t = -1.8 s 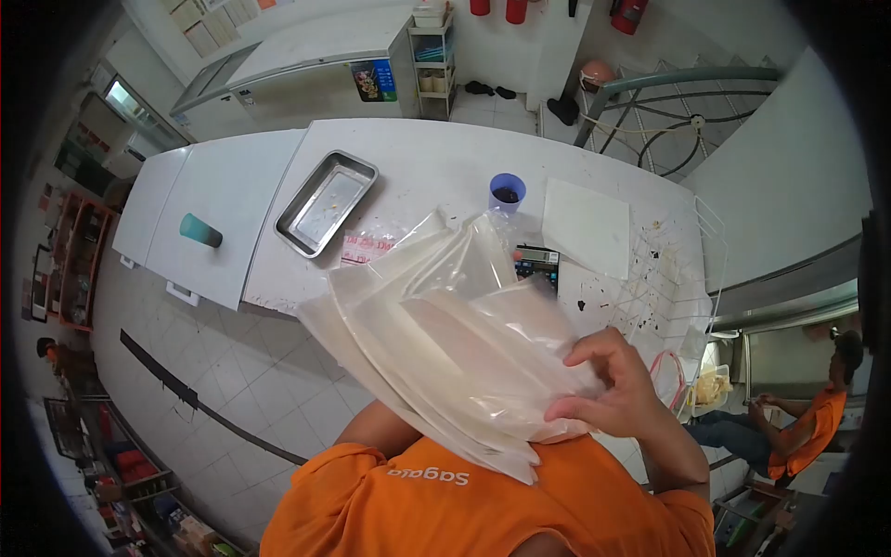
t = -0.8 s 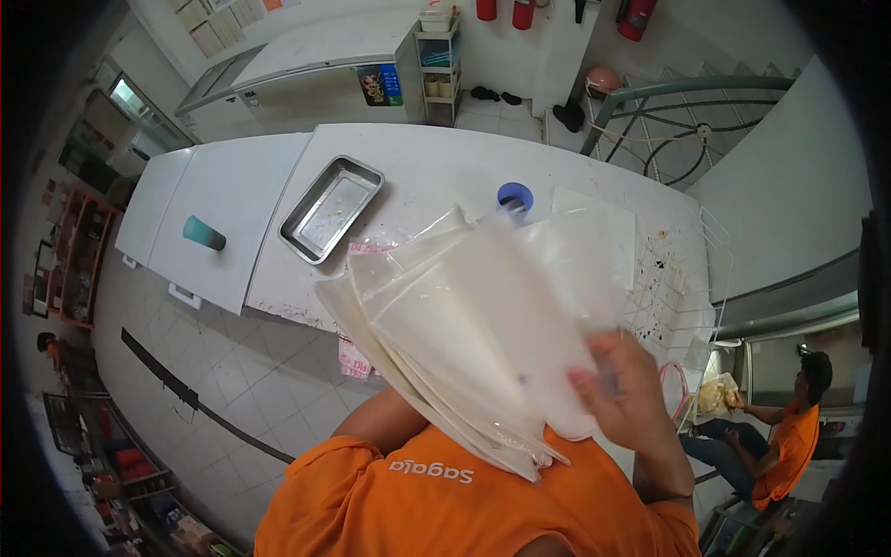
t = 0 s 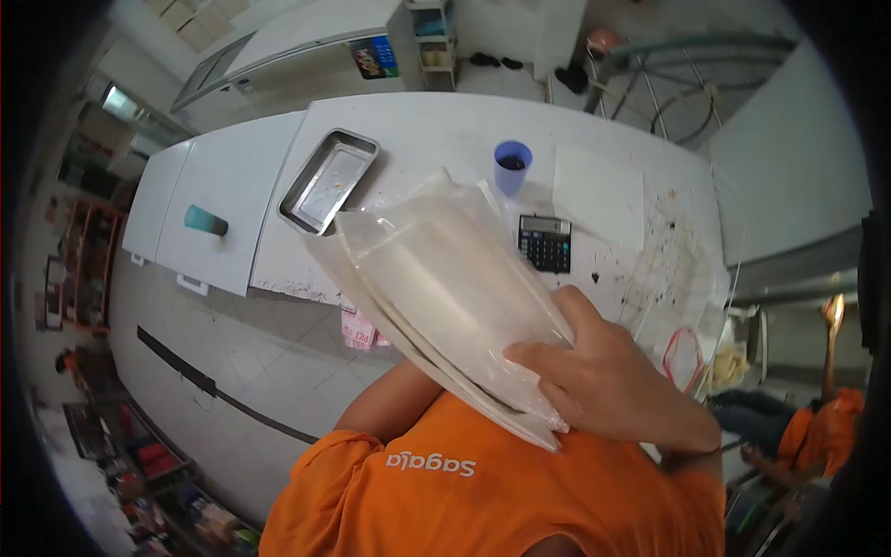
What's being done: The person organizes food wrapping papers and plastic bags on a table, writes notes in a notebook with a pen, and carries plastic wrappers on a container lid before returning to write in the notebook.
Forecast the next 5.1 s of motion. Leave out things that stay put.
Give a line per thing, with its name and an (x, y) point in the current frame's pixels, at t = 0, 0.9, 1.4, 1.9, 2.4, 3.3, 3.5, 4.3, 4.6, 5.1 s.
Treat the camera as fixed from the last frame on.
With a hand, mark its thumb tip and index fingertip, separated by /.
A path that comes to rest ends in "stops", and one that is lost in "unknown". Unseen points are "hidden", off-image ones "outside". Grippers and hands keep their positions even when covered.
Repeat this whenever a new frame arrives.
stack of wrapping papers in clear plastic: (445, 306) (424, 317) (429, 304) (426, 334) (417, 309) (641, 203) (728, 212) (688, 242) stops
flat white paper pack: (599, 195) (599, 195) (599, 195) (598, 192) (601, 189) (731, 226) (818, 218) hidden hidden hidden
left hand: (455, 254)/(506, 230) (452, 251)/(500, 229) (450, 243)/(495, 221) (482, 232)/(508, 223) (503, 225)/(514, 221) (700, 231)/(689, 206) (763, 193)/(718, 154) (683, 274)/(687, 251) (660, 279)/(659, 268) (407, 289)/(403, 280)
right hand: (530, 387)/(522, 362) (537, 405)/(546, 375) (538, 422)/(507, 424) (604, 181)/(625, 180) (623, 198)/(638, 199) (683, 360)/(754, 258) (800, 302)/(830, 257) (699, 350)/(709, 336) (680, 352)/(690, 333) (506, 332)/(512, 324)

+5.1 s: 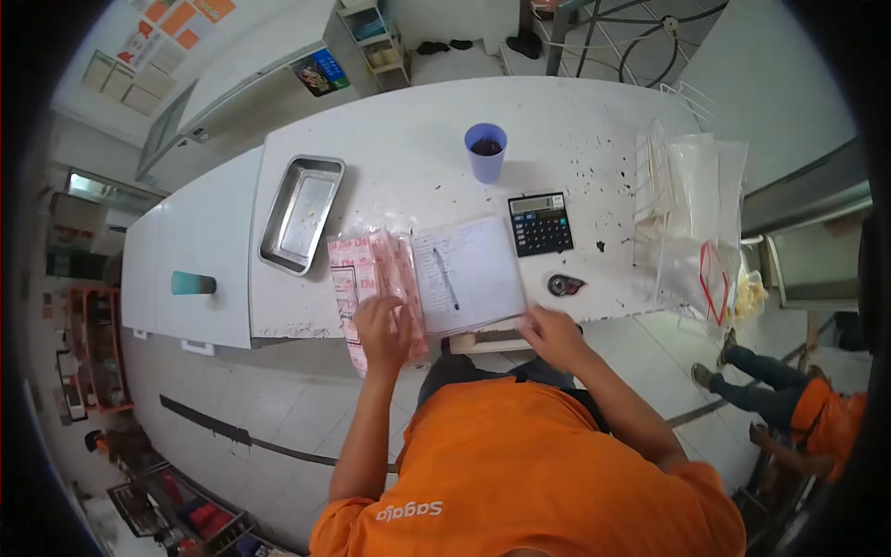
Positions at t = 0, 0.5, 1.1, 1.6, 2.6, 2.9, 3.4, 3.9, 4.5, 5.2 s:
pink printed plastic bag packs: (373, 290) (373, 290) (373, 290) (373, 290) (373, 290) (373, 290) (373, 290) (379, 299) (350, 298) (716, 188)
ballpoint pen: (445, 277) (465, 237) (492, 246) (485, 250) (487, 254) (486, 255) (473, 278) (432, 227) stops
left hand: (408, 309)/(401, 302) (429, 315)/(427, 284) (432, 315)/(424, 287) (432, 316)/(425, 286) (432, 316)/(426, 287) (431, 316)/(425, 286) (423, 308)/(414, 283) (355, 325)/(338, 313) (342, 336)/(353, 312) (702, 188)/(694, 171)
right hand: (522, 329)/(527, 318) (475, 240)/(473, 236) (476, 240)/(476, 242) (469, 244)/(477, 244) (471, 244)/(479, 247) (470, 244)/(480, 248) (446, 266)/(455, 268) (427, 262)/(431, 253) (351, 346)/(391, 294) (826, 246)/(771, 199)

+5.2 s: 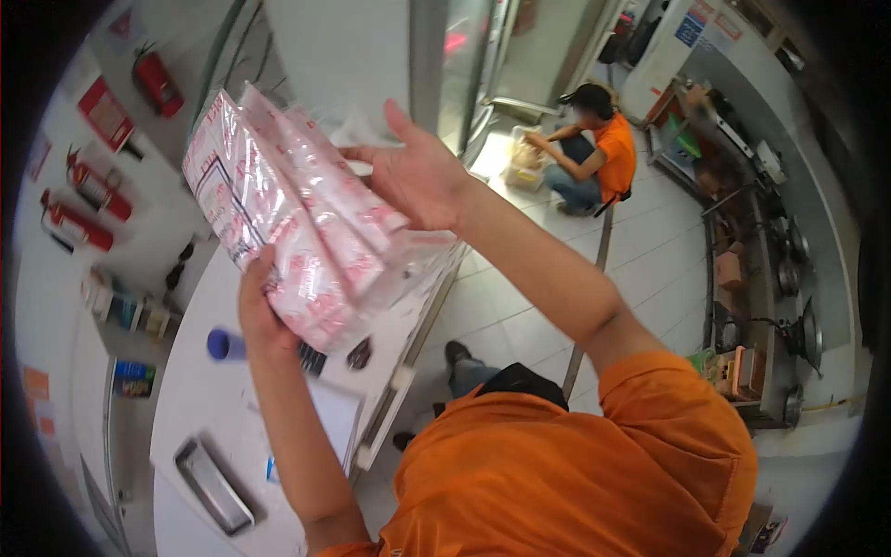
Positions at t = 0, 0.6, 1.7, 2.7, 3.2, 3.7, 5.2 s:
pink printed plastic bag packs: (295, 216) (373, 172) (369, 205) hidden hidden hidden hidden
white wire basket: (404, 251) (404, 251) (416, 194) hidden hidden hidden hidden
clear zip bag with red rim: (425, 224) (425, 224) (459, 213) hidden hidden hidden hidden
white plastic wrappers with clear round lids: hidden (440, 163) (440, 163) (440, 163) (440, 163) (428, 181) (662, 298)
left hand: (269, 250)/(274, 231) (354, 248)/(333, 233) (312, 228)/(309, 234) unknown
right hand: (378, 110)/(333, 153) (456, 173)/(448, 163) (488, 203)/(486, 192) unknown

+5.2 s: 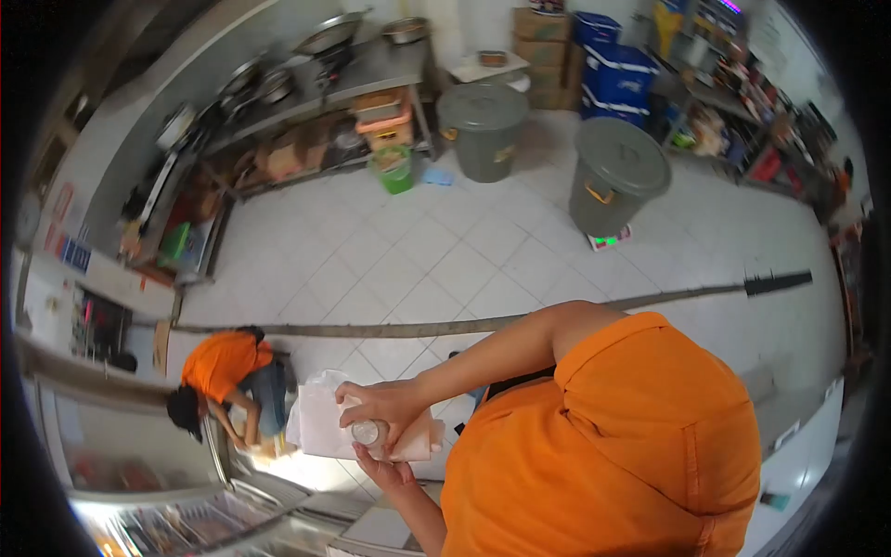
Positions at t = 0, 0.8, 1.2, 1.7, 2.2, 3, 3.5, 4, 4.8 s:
white plastic wrappers with clear round lids: (355, 422) (524, 175) (570, 162) (630, 153) (628, 153) (582, 96) (571, 79) hidden hidden
large grey lidded bin: (620, 164) (620, 164) (620, 164) (620, 164) (623, 154) (581, 97) (574, 79) hidden hidden
left hand: (352, 443)/(356, 424) (530, 185)/(515, 185) (534, 171)/(524, 175) (584, 138)/(573, 134) (598, 118)/(586, 124) (560, 78)/(548, 81) (563, 70)/(561, 66) (605, 151)/(606, 151) (675, 336)/(675, 323)
right hand: (392, 450)/(343, 420) (543, 170)/(531, 158) (572, 151)/(580, 157) (646, 160)/(659, 172) (659, 183)/(655, 194) (605, 113)/(603, 125) (589, 128)/(589, 132) (585, 217)/(583, 224) (550, 421)/(545, 422)

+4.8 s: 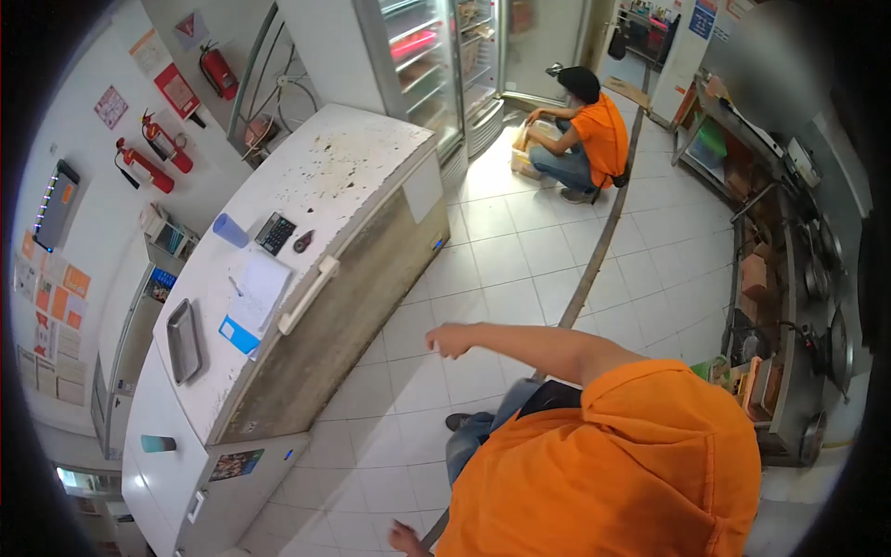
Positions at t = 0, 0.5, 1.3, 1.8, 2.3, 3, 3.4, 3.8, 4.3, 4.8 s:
ballpoint pen: (234, 283) (234, 283) (263, 261) (256, 277) (259, 275) (260, 276) (259, 277) (259, 276) (256, 279) (256, 266)
left hand: (395, 518)/(405, 528) (251, 326)/(236, 314) (254, 326)/(246, 318) (251, 323)/(245, 319) (254, 324)/(245, 316) stops
right hand: (437, 358)/(438, 354) (278, 271)/(273, 270) (250, 272)/(254, 268) (247, 282)/(250, 278) (250, 281)/(253, 277) (251, 281)/(255, 277) (250, 281)/(253, 277) (251, 281)/(254, 276) (248, 281)/(255, 276) (247, 267)/(253, 263)

